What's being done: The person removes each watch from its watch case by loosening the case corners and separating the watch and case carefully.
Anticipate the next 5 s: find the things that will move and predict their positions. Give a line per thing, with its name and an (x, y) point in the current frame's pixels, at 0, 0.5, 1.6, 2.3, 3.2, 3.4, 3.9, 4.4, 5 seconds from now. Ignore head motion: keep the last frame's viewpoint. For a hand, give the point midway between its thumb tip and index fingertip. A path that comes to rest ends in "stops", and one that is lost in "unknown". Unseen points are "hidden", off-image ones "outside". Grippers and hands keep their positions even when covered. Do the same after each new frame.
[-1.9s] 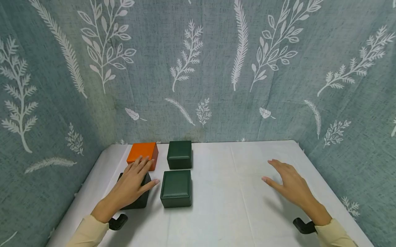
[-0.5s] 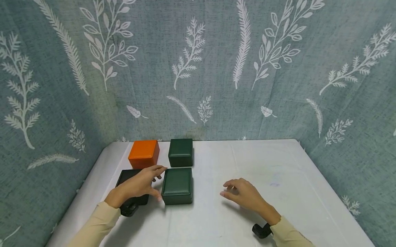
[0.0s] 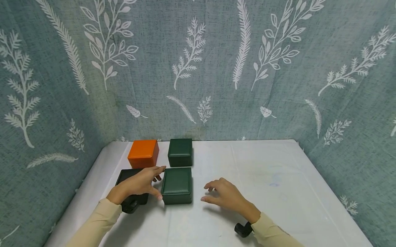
green watch case: (177, 186) (177, 186) (191, 186) (215, 192) (233, 193) stops
left hand: (161, 181) (162, 181) (175, 181) (198, 186) (216, 187) (217, 186) (215, 187) (215, 191) (216, 192)
right hand: (198, 194) (186, 194) (196, 196) (219, 201) (238, 202) (239, 201) (241, 195) (240, 187) (236, 190)

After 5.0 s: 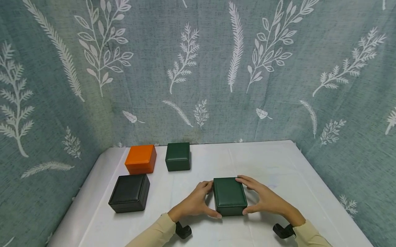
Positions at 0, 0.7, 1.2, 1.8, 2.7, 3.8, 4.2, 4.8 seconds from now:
right hand: (233, 193) (232, 192) (232, 189) (232, 184) (232, 179) (234, 168) (232, 169) (231, 166)

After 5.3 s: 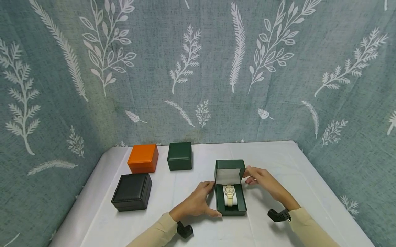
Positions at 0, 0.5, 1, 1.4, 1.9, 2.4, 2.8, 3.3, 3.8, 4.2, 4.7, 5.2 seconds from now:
right hand: (239, 170) (239, 186) (237, 192) (236, 194) stops

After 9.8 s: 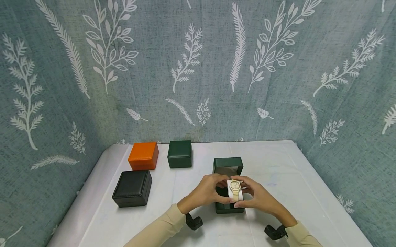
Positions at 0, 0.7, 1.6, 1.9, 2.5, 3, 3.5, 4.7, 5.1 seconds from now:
gold wristwatch: (235, 189) (236, 189) (238, 187) (240, 187) (248, 185) (258, 184) (266, 183) (276, 186) (275, 188)
right hand: (228, 189) (227, 188) (229, 186) (230, 186) (238, 185) (248, 184) (258, 184) (269, 182) (269, 183)

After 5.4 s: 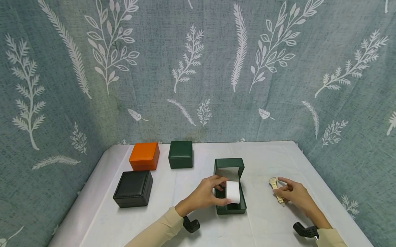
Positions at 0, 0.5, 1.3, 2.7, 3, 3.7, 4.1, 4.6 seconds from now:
right hand: (270, 183) (271, 184) (268, 179) (239, 191) (237, 193) stops

